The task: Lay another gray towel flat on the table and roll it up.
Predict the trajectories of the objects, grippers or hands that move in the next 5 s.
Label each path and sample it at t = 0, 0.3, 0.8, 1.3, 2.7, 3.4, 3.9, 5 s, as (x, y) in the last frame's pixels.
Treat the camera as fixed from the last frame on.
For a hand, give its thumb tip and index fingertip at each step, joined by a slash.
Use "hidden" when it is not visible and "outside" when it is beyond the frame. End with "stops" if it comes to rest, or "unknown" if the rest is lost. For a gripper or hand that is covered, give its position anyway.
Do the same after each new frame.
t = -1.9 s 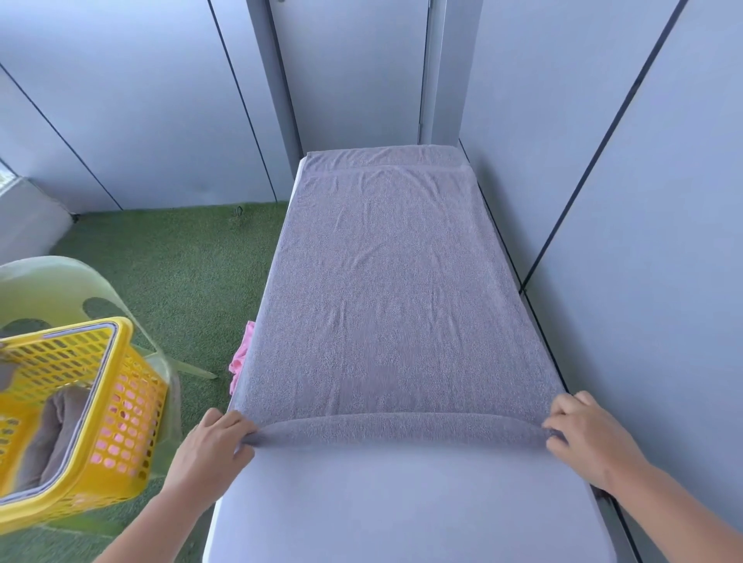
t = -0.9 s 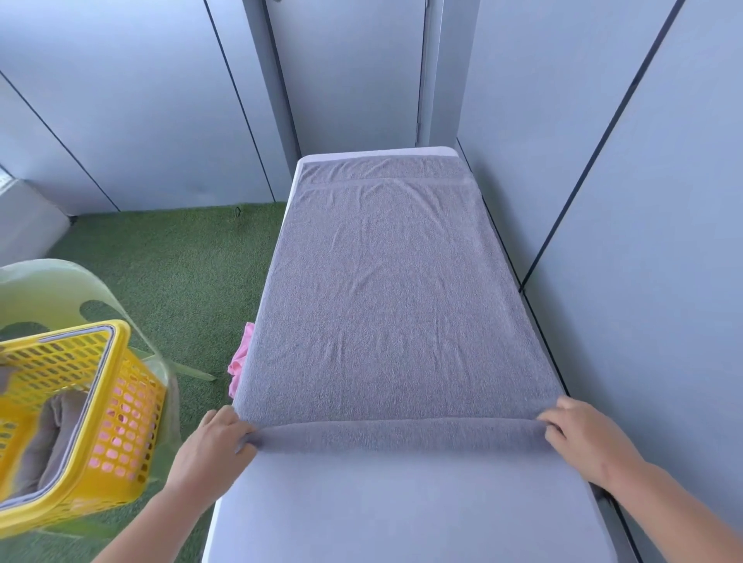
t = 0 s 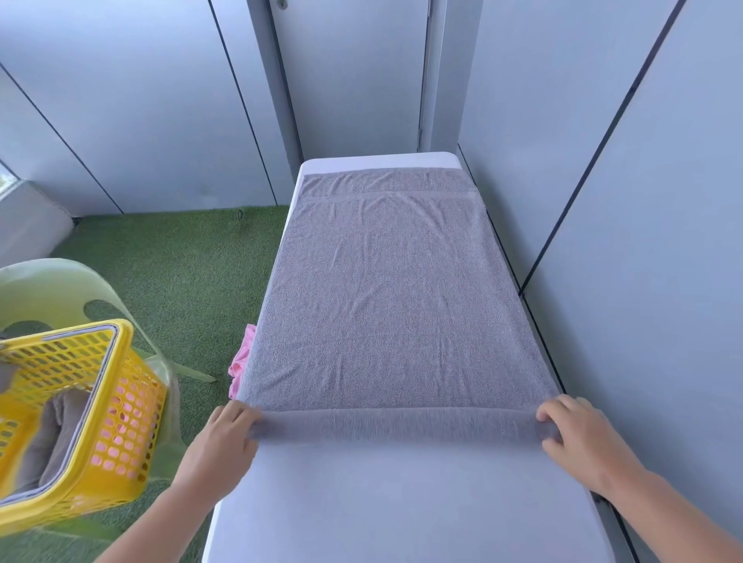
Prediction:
gray towel: (392, 311) (393, 314) (394, 319) (393, 324) (394, 326) (393, 331) (392, 335) (394, 354)
left hand: (245, 450)/(259, 427) (252, 449)/(256, 442) (250, 443)/(257, 431) (249, 454)/(242, 463) (256, 455)/(251, 455) (262, 466)/(267, 442) (249, 448)/(261, 430) (295, 502)/(295, 447)
right hand: (559, 448)/(544, 430) (552, 453)/(547, 442) (560, 442)/(551, 436) (550, 444)/(546, 451) (555, 450)/(550, 445) (561, 465)/(554, 443) (555, 442)/(545, 425) (547, 494)/(530, 453)

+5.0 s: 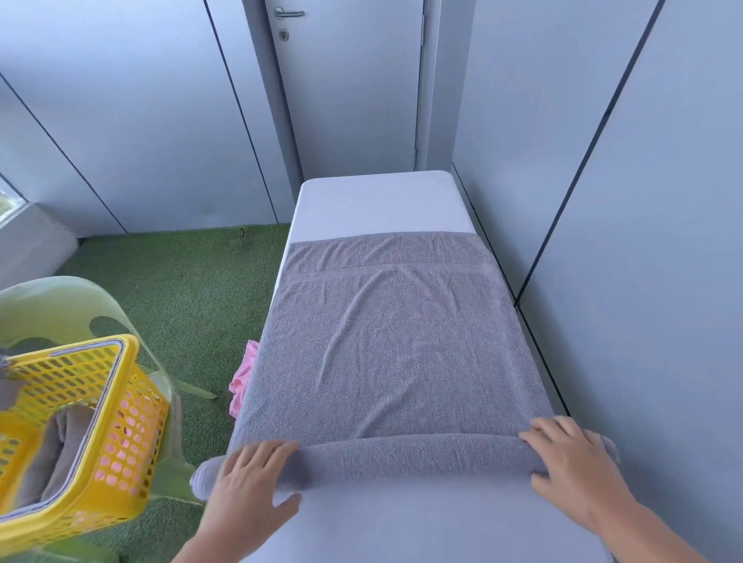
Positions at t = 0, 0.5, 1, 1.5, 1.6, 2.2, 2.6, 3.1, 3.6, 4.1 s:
gray towel: (392, 362) (391, 371) (403, 364) (407, 358) (407, 359) (403, 360) (409, 356) (426, 339) (433, 328) (431, 328)
left hand: (297, 509)/(297, 455) (468, 503)/(476, 459) (460, 485)/(469, 462) (466, 501)/(475, 469) (503, 507)/(508, 460) (510, 499)/(538, 465) (535, 455)/(544, 455) (561, 437)/(564, 433) (573, 416)/(577, 420) (568, 371)/(574, 372)
right hand: (545, 497)/(527, 457) (494, 520)/(482, 468) (577, 500)/(560, 461) (598, 501)/(606, 463) (600, 504)/(613, 472) (628, 497)/(609, 500) (604, 482)/(606, 487) (563, 465)/(571, 473) (564, 453)/(576, 454) (580, 465)/(592, 469)

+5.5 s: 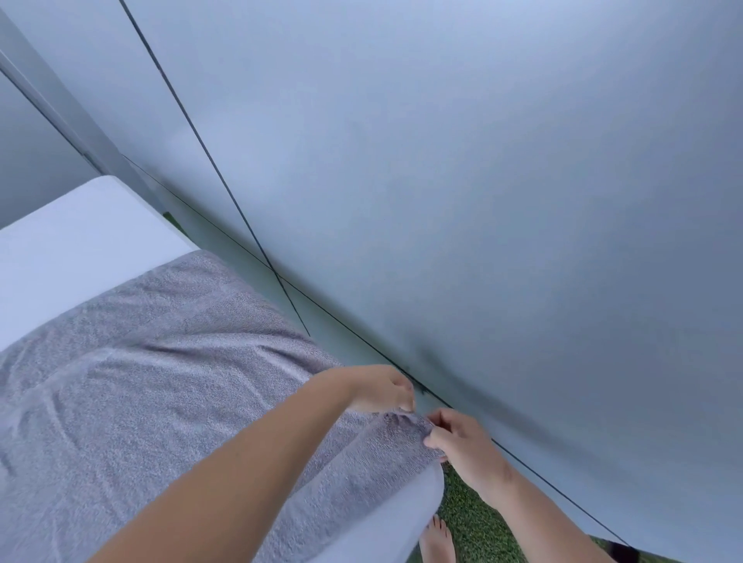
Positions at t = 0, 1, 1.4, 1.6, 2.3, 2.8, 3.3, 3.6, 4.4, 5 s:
gray towel: (197, 418) (164, 500) (166, 526) (154, 546) (142, 534) (147, 503) (144, 513) (148, 510) (151, 523) (149, 518)
left hand: (411, 406)/(408, 415) outside outside outside outside outside outside outside outside outside
right hand: (426, 440)/(426, 439) (350, 547)/(308, 505) (413, 466)/(377, 432) (408, 484)/(388, 472) (375, 468)/(384, 456) (384, 471)/(357, 449) (375, 438)/(354, 441) (369, 462)/(361, 458) (350, 462)/(358, 456) (359, 454)/(351, 452)

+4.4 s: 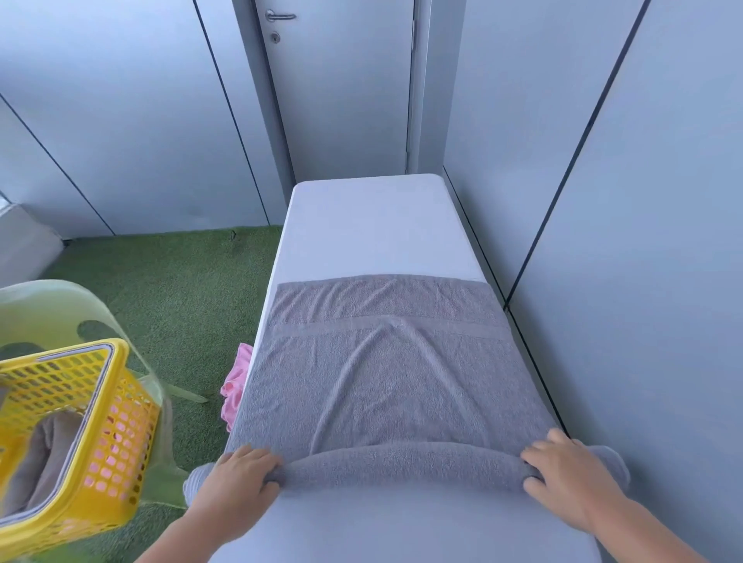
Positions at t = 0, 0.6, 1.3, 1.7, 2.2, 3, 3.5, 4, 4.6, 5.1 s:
gray towel: (392, 392) (392, 388) (396, 384) (395, 390) (397, 398) (398, 398) (400, 394) (403, 397) (408, 402) (409, 403)
left hand: (268, 491)/(275, 484) (273, 488)/(279, 469) (281, 470)/(286, 451) (271, 448)/(281, 439) (280, 459)/(284, 450) (287, 444)/(291, 441) (294, 454)/(302, 427) (284, 426)/(302, 409) (297, 426)/(305, 404) (300, 435)/(311, 413)
right hand: (534, 483)/(547, 485) (541, 486)/(542, 477) (532, 464)/(531, 459) (532, 448)/(516, 436) (526, 452)/(533, 461) (517, 429)/(523, 441) (525, 455)/(522, 446) (527, 448)/(509, 420) (524, 430)/(515, 419) (522, 452)/(516, 438)

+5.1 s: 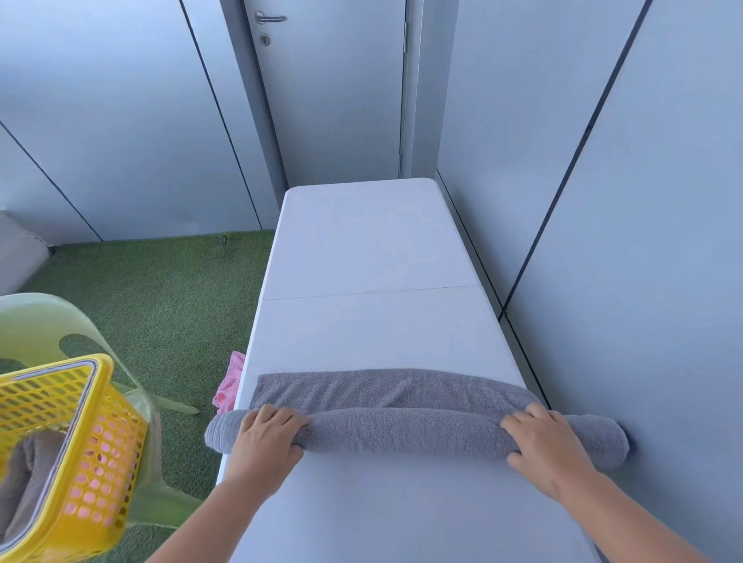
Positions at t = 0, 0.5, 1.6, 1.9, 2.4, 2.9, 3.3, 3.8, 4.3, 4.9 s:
gray towel: (406, 420) (412, 420) (406, 424) (406, 424) (399, 393) (396, 354) (393, 403) (406, 398) (411, 405) (275, 374)
left hand: (293, 457)/(305, 433) (294, 419)/(302, 414) (385, 451)/(386, 402) (356, 453)/(369, 405) (300, 412)/(300, 381) (359, 396)/(337, 399) (381, 385)/(389, 429) (402, 428)/(394, 358) (369, 442)/(375, 368) (244, 437)/(220, 359)
right hand: (524, 471)/(518, 455) (518, 441)/(510, 433) (419, 444)/(418, 400) (443, 439)/(430, 402) (502, 402)/(509, 386) (431, 397)/(451, 389) (382, 433)/(417, 366) (412, 436)/(402, 368) (457, 437)/(442, 366) (331, 380)/(306, 318)

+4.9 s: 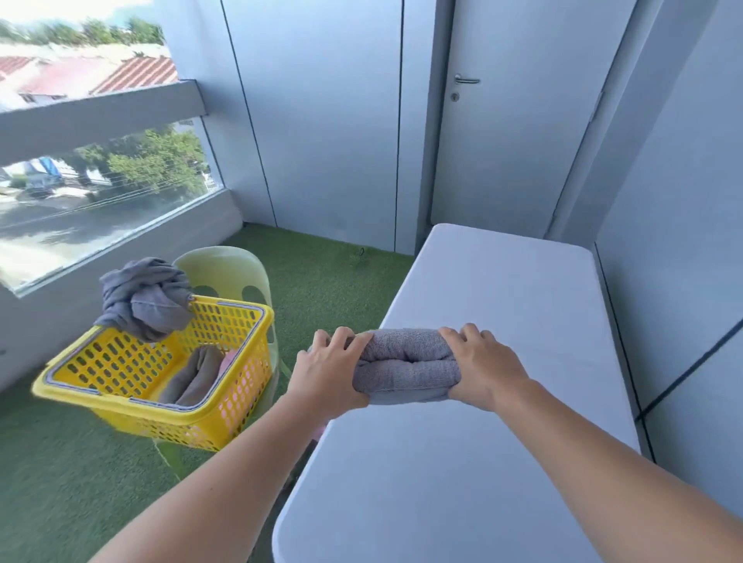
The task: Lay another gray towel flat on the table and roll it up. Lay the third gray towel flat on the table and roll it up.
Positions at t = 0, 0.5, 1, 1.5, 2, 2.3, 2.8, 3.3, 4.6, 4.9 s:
gray towel: (405, 366) (120, 373) (102, 347) (139, 344) (137, 347) (132, 359) (142, 379) (117, 355) (117, 325) (117, 325)
gray towel: (147, 300) (147, 300) (147, 300) (147, 300) (147, 300) (147, 300) (147, 300) (147, 300) (139, 269) (167, 241)
left hand: (368, 403)/(370, 336) (100, 413)/(108, 347) (76, 376)/(91, 330) (117, 368)/(151, 332) (138, 343)/(160, 325) (151, 347)/(151, 347) (159, 366)/(160, 367) (145, 340)/(152, 344) (121, 260)/(125, 251) (146, 232)/(153, 219)
right hand: (449, 390)/(443, 331) (175, 391)/(187, 333) (141, 364)/(152, 327) (153, 354)/(178, 326) (123, 356)/(156, 358) (102, 364)/(146, 367) (114, 391)/(170, 376) (120, 357)/(160, 357) (134, 264)/(143, 262) (161, 238)/(174, 234)

